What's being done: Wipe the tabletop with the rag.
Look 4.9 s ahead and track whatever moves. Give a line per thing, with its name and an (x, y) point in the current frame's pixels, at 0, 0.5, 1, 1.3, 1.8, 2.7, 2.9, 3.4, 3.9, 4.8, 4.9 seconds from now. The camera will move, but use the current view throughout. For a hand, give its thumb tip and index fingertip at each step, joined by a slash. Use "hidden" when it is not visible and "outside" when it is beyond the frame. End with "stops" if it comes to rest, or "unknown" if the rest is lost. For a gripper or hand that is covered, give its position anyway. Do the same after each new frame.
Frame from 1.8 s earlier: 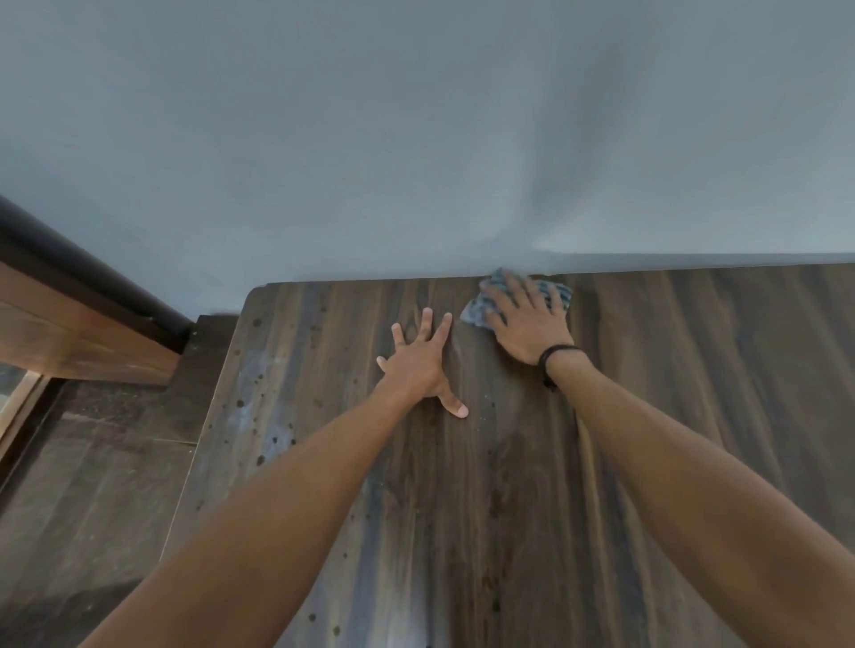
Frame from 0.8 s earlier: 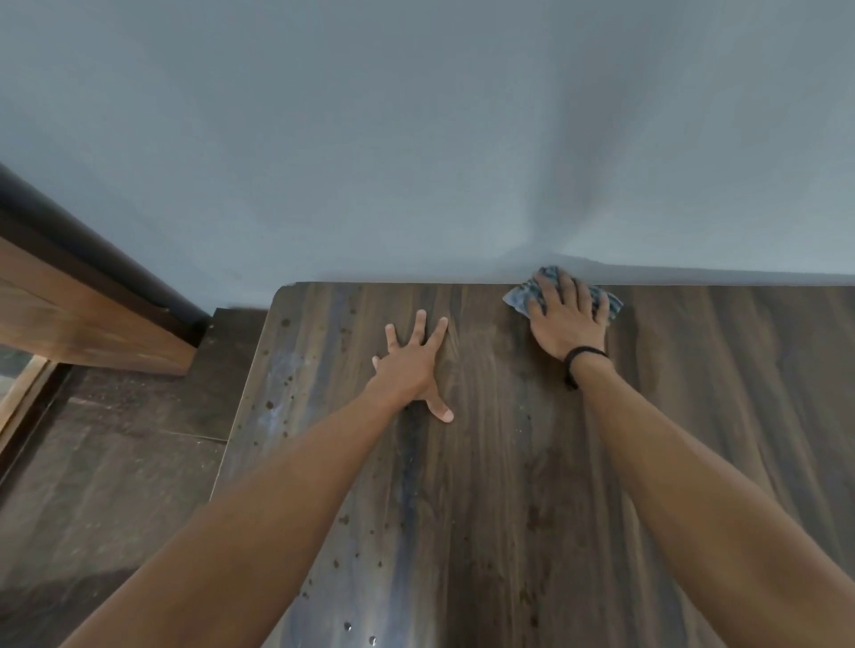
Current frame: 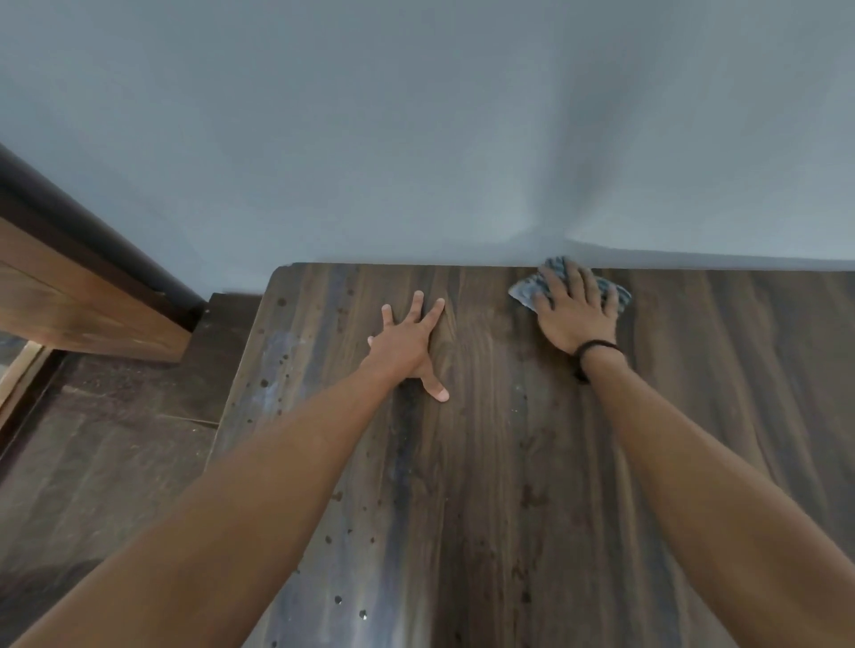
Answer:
blue striped rag: (569, 289) (529, 351) (555, 379) (553, 412) (605, 474) (580, 639) outside outside outside outside outside
left hand: (444, 403)/(438, 300) (444, 405)/(439, 301) (443, 403)/(439, 300) (443, 403)/(439, 302) (449, 505)/(455, 385) (438, 639)/(453, 485) (437, 639)/(453, 485) (439, 644)/(448, 492) outside/(445, 528) stops
right hand: (539, 294)/(544, 268) (503, 363)/(500, 331) (523, 386)/(528, 352) (522, 425)/(527, 386) (569, 476)/(578, 435) outside/(542, 594) outside/(598, 631) outside outside outside outside

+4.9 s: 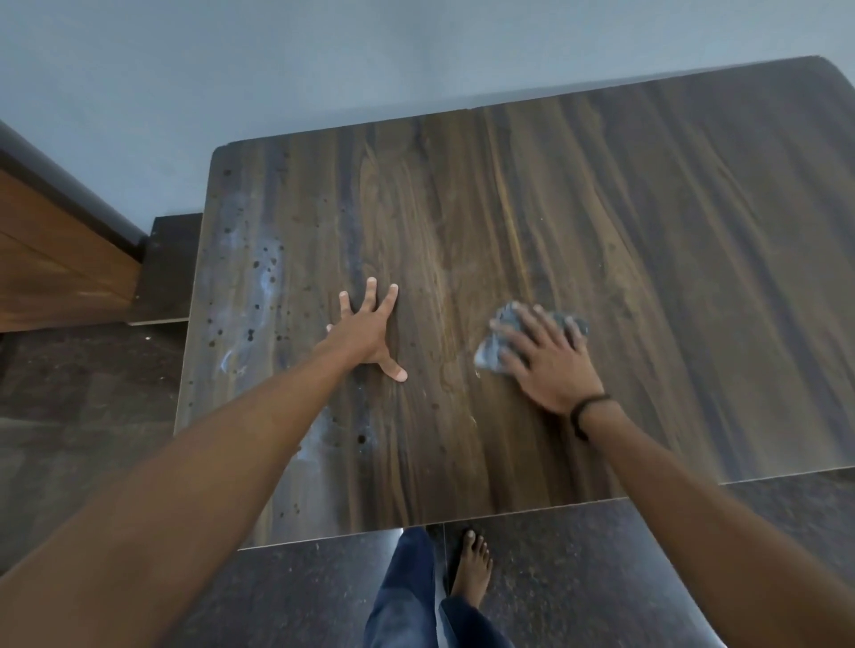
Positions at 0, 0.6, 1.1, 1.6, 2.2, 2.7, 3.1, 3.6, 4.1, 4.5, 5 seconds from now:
blue striped rag: (529, 338) (493, 296) (475, 324) (471, 340) (456, 431) (449, 357) (457, 318) (443, 332) (456, 320) (446, 322) (434, 298)
left hand: (404, 384)/(393, 287) (391, 353)/(377, 264) (389, 351)/(373, 263) (389, 351)/(373, 262) (389, 348)/(373, 261) (389, 350)/(372, 263) (388, 352)/(372, 265) (364, 361)/(371, 266) (365, 355)/(365, 260) (368, 349)/(353, 259) (351, 313)/(336, 229)
right hand: (505, 351)/(494, 319) (466, 308)/(476, 267) (452, 339)/(454, 296) (453, 358)/(446, 314) (446, 460)/(416, 434) (425, 379)/(409, 351) (433, 336)/(425, 307) (422, 354)/(404, 330) (443, 333)/(422, 316) (428, 337)/(417, 308) (420, 310)/(402, 287)

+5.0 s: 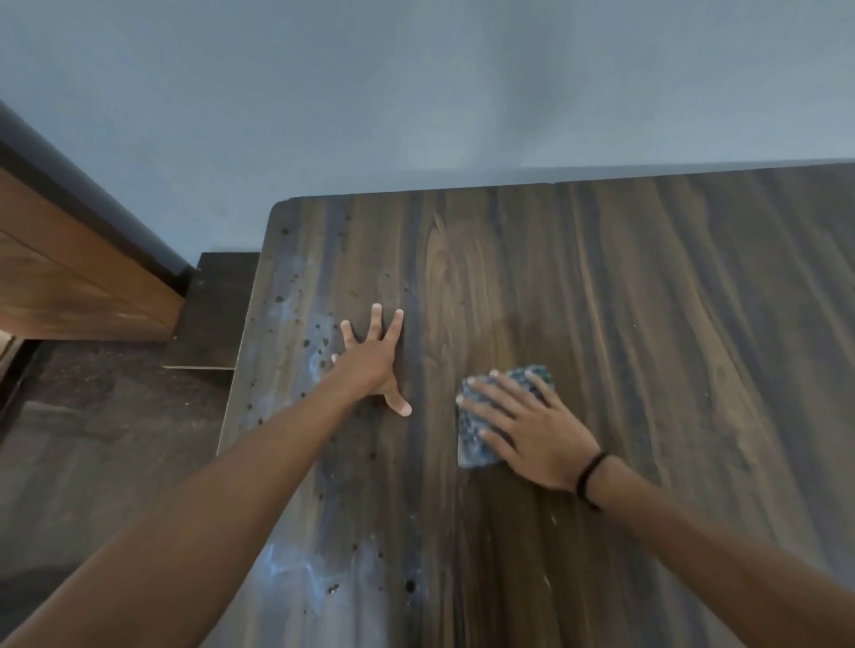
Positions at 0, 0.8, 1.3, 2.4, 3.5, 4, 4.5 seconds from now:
blue striped rag: (504, 413) (477, 313) (473, 264) (461, 226) (460, 226) (460, 209) (437, 214)
left hand: (406, 417)/(396, 313) (398, 330)/(393, 241) (403, 323)/(393, 231) (400, 325)/(391, 233) (400, 325)/(392, 232) (373, 305)/(375, 219) (373, 307)/(372, 220)
right hand: (487, 427)/(467, 392) (454, 323)/(453, 290) (455, 271)/(451, 242) (439, 230)/(439, 205) (440, 230)/(434, 209) (441, 210)/(437, 190) (415, 218)/(413, 198)

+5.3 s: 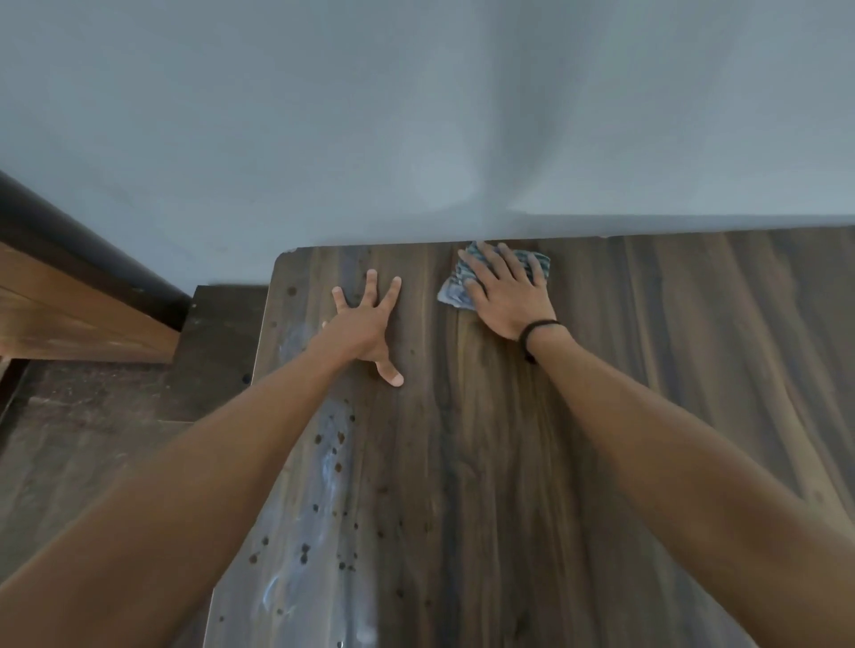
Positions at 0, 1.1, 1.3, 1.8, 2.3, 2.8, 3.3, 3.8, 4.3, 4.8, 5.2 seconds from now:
blue striped rag: (493, 275) (454, 314) (463, 481) (455, 462) (456, 464) (476, 582) (485, 584) outside outside outside outside
left hand: (398, 387)/(394, 280) (373, 392)/(365, 281) (375, 388)/(366, 280) (378, 435)/(386, 325) (379, 478)/(385, 363) (363, 604)/(371, 457) (361, 612)/(369, 463) (360, 611)/(370, 479) outside/(371, 514) outside/(368, 518) (329, 639)/(328, 495)
right hand: (472, 280)/(464, 252) (431, 323)/(424, 292) (439, 502)/(419, 458) (430, 478)/(418, 433) (430, 478)/(426, 429) (455, 597)/(443, 539) (452, 597)/(454, 536) outside outside outside outside

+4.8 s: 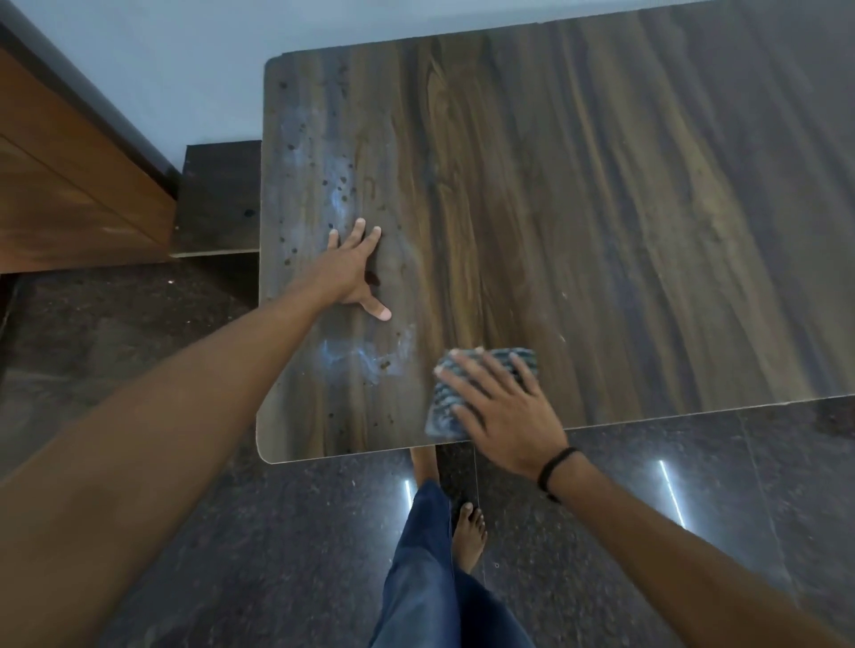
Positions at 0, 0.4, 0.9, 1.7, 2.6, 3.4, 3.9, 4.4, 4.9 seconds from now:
blue striped rag: (481, 389) (457, 361) (411, 384) (450, 357) (406, 345) (389, 183) (394, 135) (388, 128) (376, 101)
left hand: (384, 323)/(372, 230) (353, 308)/(338, 221) (354, 309)/(339, 221) (342, 300)/(327, 214) (338, 294)/(324, 205) (319, 243)/(304, 154) (314, 225)/(319, 139) (318, 168)/(300, 91) (318, 167)/(301, 88)
right hand: (459, 404)/(446, 364) (434, 370)/(424, 335) (392, 405)/(369, 377) (436, 374)/(411, 348) (388, 370)/(363, 348) (367, 189)/(371, 157) (373, 138)/(373, 115) (369, 132)/(366, 111) (359, 107)/(353, 88)

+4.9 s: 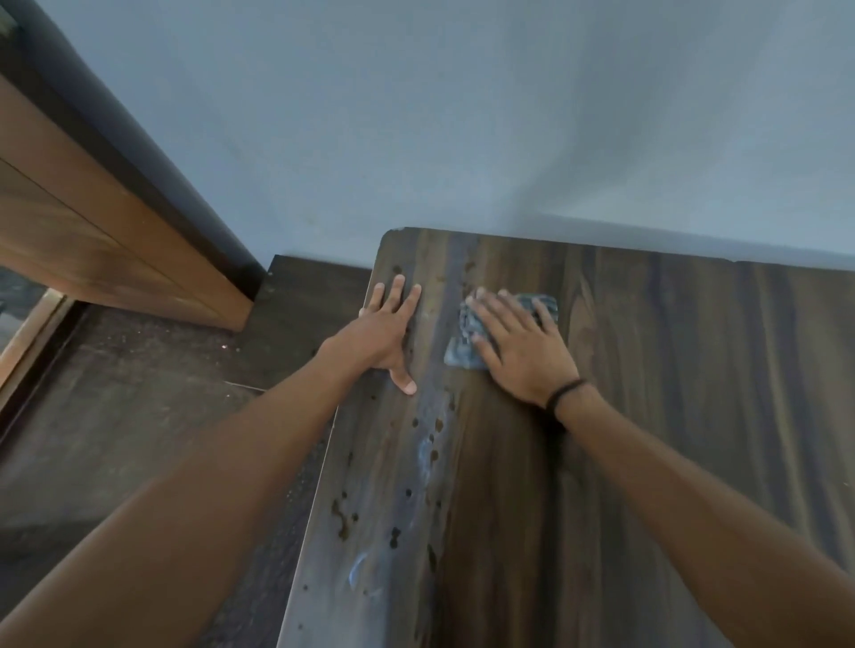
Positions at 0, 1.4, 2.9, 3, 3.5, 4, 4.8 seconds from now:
blue striped rag: (501, 329) (488, 254) (416, 270) (451, 277) (407, 273) (389, 278) (407, 328)
left hand: (409, 393)/(413, 284) (414, 392)/(382, 283) (416, 391)/(368, 294) (416, 389)/(362, 294) (389, 455)/(363, 338) (391, 448)/(362, 353) (369, 289)/(379, 256)
right hand: (479, 336)/(475, 301) (466, 253)/(471, 228) (406, 278)/(386, 254) (440, 282)/(419, 257) (387, 279)/(379, 249) (369, 282)/(362, 256) (385, 333)/(388, 300)

